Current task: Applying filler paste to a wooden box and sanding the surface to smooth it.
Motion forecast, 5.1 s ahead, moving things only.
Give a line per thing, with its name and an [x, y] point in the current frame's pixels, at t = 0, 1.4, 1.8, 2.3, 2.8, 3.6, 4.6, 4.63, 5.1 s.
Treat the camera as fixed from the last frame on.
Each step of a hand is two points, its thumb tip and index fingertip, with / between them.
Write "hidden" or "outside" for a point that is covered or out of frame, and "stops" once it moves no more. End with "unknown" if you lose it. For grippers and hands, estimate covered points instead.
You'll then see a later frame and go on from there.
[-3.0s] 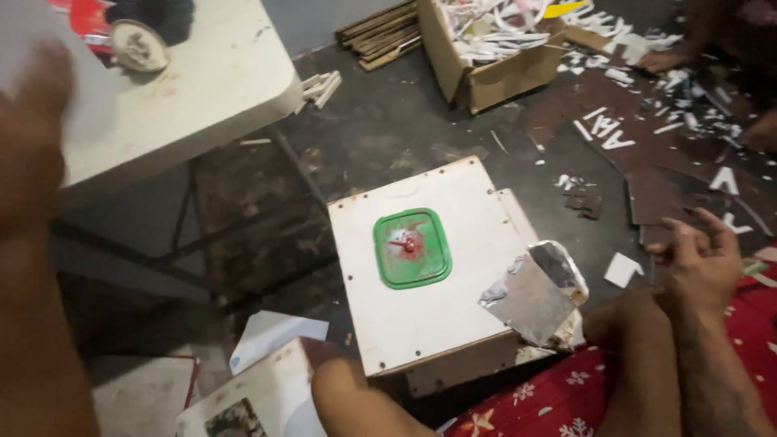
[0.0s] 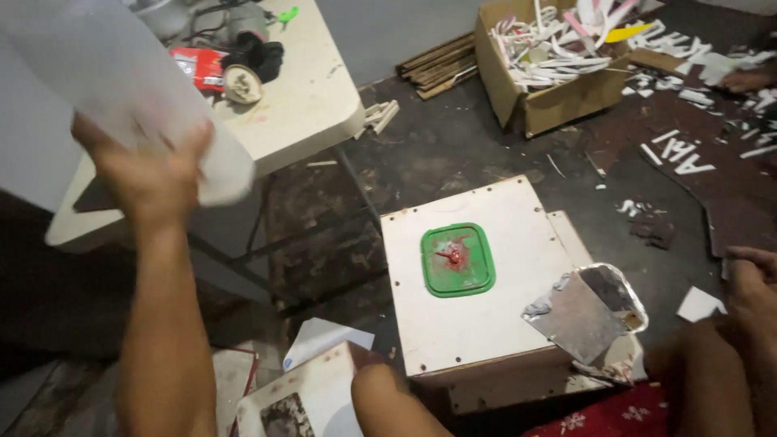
smooth gray metal scraper blade: [574, 318] [574, 318] [562, 312] [603, 364] outside outside outside outside outside
filler-crusted metal mixing plate: [287, 419] [287, 419] [287, 419] [287, 419] [284, 422] [280, 426] outside outside [653, 377]
left hand: [204, 125]/[91, 104] [539, 432]/[551, 431] outside outside/[533, 402] [313, 424]/[327, 403] [301, 414]/[242, 425] [524, 414]/[504, 349] [529, 407]/[508, 343] outside
right hand: [735, 297]/[727, 259] [634, 297]/[630, 281] [595, 314]/[593, 314] [635, 379]/[639, 384] [642, 418]/[642, 403] [588, 418]/[572, 411] outside outside outside/[657, 384]

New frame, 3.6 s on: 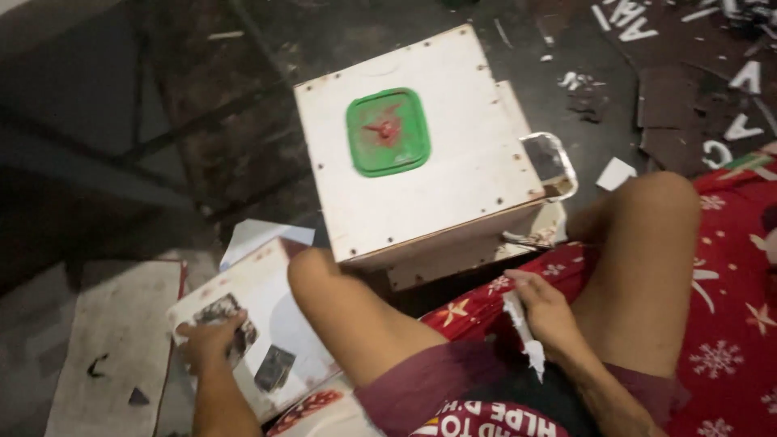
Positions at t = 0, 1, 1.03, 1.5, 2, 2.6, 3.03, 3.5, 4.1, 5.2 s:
smooth gray metal scraper blade: [524, 333] [575, 398] [575, 393] [630, 341] [441, 251] [463, 277] [485, 293] [488, 298] [443, 292] [432, 155]
filler-crusted metal mixing plate: [225, 328] [470, 310] [475, 304] [582, 237] [562, 264] [542, 268] [544, 270] [548, 269] [552, 273] [657, 272]
left hand: [246, 314]/[182, 333] [466, 286]/[448, 226] [471, 278]/[452, 220] [597, 388]/[611, 316] [426, 276]/[411, 252] [471, 298]/[445, 258] [484, 317]/[465, 270] [462, 341]/[459, 301] [430, 297]/[418, 267] [432, 167]/[436, 169]
right hand: [521, 281]/[507, 277] [494, 310]/[479, 317] [501, 306]/[494, 319] [632, 283]/[590, 244] [596, 279]/[590, 261] [560, 260]/[561, 245] [550, 264]/[558, 247] [561, 271]/[568, 242] [573, 253]/[550, 238] [658, 267]/[642, 260]

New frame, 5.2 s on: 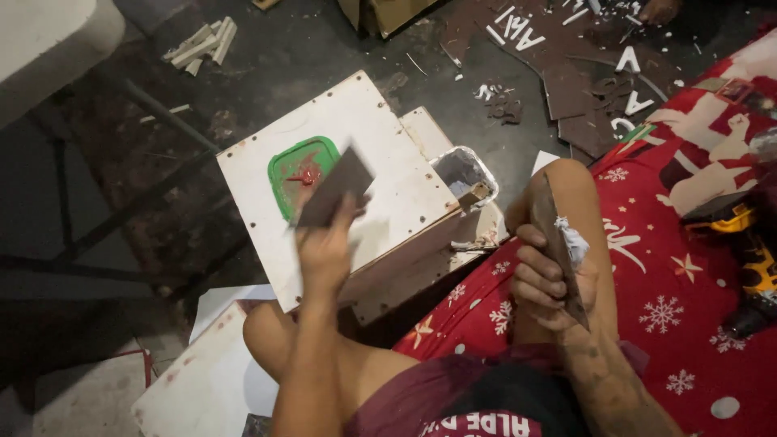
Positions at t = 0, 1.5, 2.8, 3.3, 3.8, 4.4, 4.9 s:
smooth gray metal scraper blade: [335, 191] [374, 196] [353, 269] [427, 271] [390, 258] [368, 269] [405, 273]
filler-crusted metal mixing plate: [561, 249] [527, 248] [507, 265] [498, 303] [469, 272] [506, 236] [475, 252]
left hand: [346, 200]/[353, 201] [362, 215]/[382, 198] [328, 257]/[321, 244] [400, 216]/[398, 233] [373, 268]/[360, 246] [364, 281]/[352, 256] [383, 265]/[368, 235]
right hand: [555, 244]/[543, 242] [542, 225]/[528, 246] [508, 240]/[497, 246] [478, 289]/[468, 289] [486, 252]/[466, 244] [536, 235]/[514, 221] [482, 259]/[509, 304]

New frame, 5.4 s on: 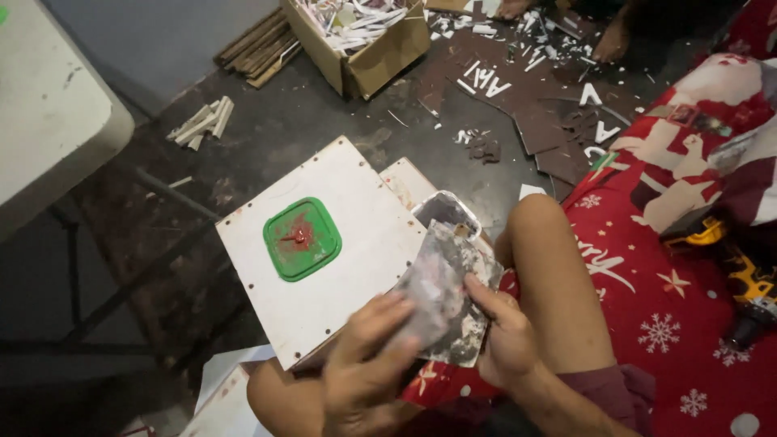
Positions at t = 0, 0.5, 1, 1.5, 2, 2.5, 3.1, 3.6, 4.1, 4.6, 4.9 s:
smooth gray metal scraper blade: [421, 303] [385, 293] [422, 312] [415, 312] [389, 314] [417, 303] [420, 312] [406, 308] [405, 311] [407, 314] [406, 317]
filler-crusted metal mixing plate: [455, 294] [507, 269] [482, 282] [467, 288] [467, 297] [495, 291] [495, 296] [466, 299] [483, 275] [473, 299] [481, 296]
left hand: [430, 398]/[410, 340] [373, 342]/[397, 289] [433, 364]/[455, 312] [416, 350]/[442, 303] [389, 338]/[388, 308] [407, 338]/[426, 297] [430, 356]/[449, 309] [399, 337]/[413, 300] [388, 365]/[413, 315] [403, 337]/[394, 309] [415, 329]/[415, 300]
right hand: [468, 278]/[438, 280] [518, 272]/[511, 310] [486, 299]/[493, 283] [473, 307]/[465, 291] [487, 285]/[462, 269] [503, 292]/[492, 311] [494, 317]/[500, 309] [480, 307]/[483, 283] [497, 281]/[481, 290] [481, 296]/[462, 290] [486, 296]/[480, 304]

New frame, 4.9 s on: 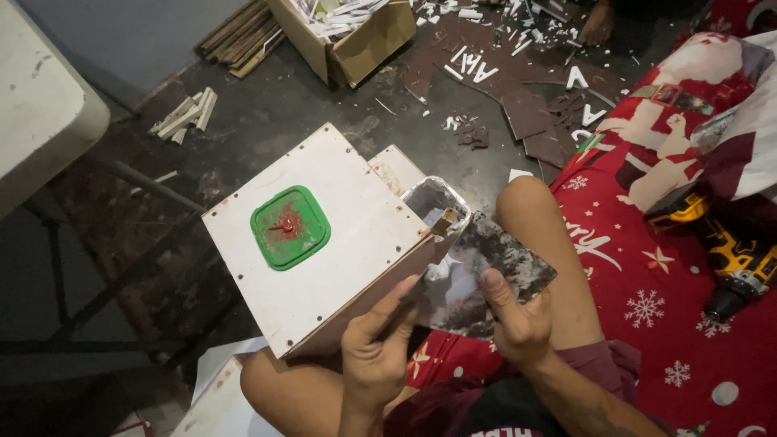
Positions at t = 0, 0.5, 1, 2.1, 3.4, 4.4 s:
smooth gray metal scraper blade: [407, 300] [416, 306] [407, 320] [435, 278] hidden hidden
filler-crusted metal mixing plate: [481, 277] [496, 265] [490, 255] [498, 271] [529, 236] [529, 238]
left hand: [416, 311]/[415, 282] [412, 327]/[432, 290] [383, 311]/[372, 278] [440, 324]/[447, 292] [263, 258]/[283, 243] [270, 258]/[284, 254]
right hand: [486, 275]/[480, 284] [512, 259]/[497, 268] [508, 278]/[508, 266] [510, 265]/[489, 267] [553, 228]/[534, 243] [552, 230]/[534, 253]

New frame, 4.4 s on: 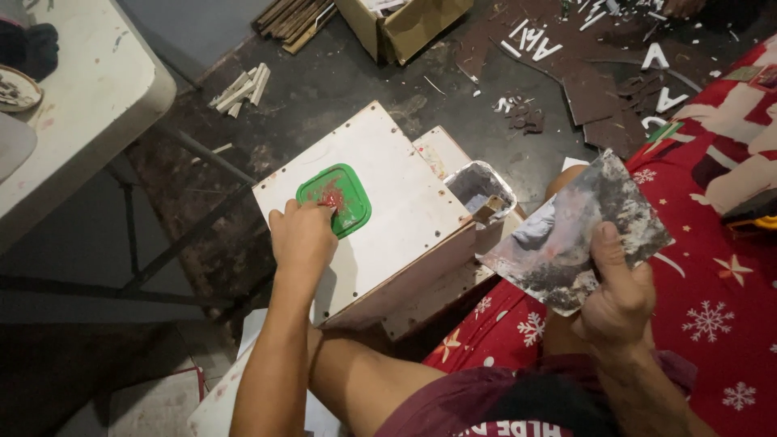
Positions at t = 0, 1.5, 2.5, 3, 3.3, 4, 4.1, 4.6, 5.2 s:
smooth gray metal scraper blade: hidden hidden [377, 291] [390, 301] [359, 314] [381, 295] [369, 299] [337, 313] [376, 303]
filler-crusted metal mixing plate: [577, 233] [474, 260] [463, 285] [447, 276] [441, 277] [499, 256] [504, 250] [458, 271] [460, 267]
left hand: [312, 232]/[325, 229] [358, 347]/[351, 317] [381, 326]/[386, 296] [369, 346]/[393, 298] [346, 349]/[355, 314] [362, 351]/[393, 304] [352, 341]/[369, 300] [312, 334]/[306, 309] [380, 324]/[363, 294]
right hand: [604, 226]/[581, 249] [472, 289]/[504, 275] [460, 302]/[464, 289] [450, 287]/[435, 269] [470, 260]/[482, 327] [522, 252]/[504, 230] [534, 242]/[500, 245] [481, 256]/[468, 289] [476, 267]/[488, 276]

